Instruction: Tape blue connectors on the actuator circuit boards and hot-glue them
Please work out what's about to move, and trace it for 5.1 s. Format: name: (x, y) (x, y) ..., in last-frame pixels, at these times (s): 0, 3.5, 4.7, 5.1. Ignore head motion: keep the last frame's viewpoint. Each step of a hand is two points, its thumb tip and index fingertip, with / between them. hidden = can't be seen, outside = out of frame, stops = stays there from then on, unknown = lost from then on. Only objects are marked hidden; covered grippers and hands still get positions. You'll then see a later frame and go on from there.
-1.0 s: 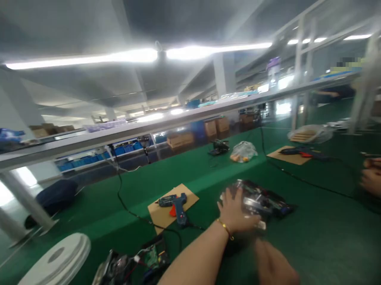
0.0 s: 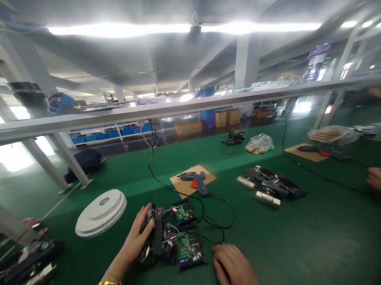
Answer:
pair of open black actuators with green circuit boards: (168, 235) outside hidden (272, 267)
right hand: (219, 263)/(216, 267) outside unknown

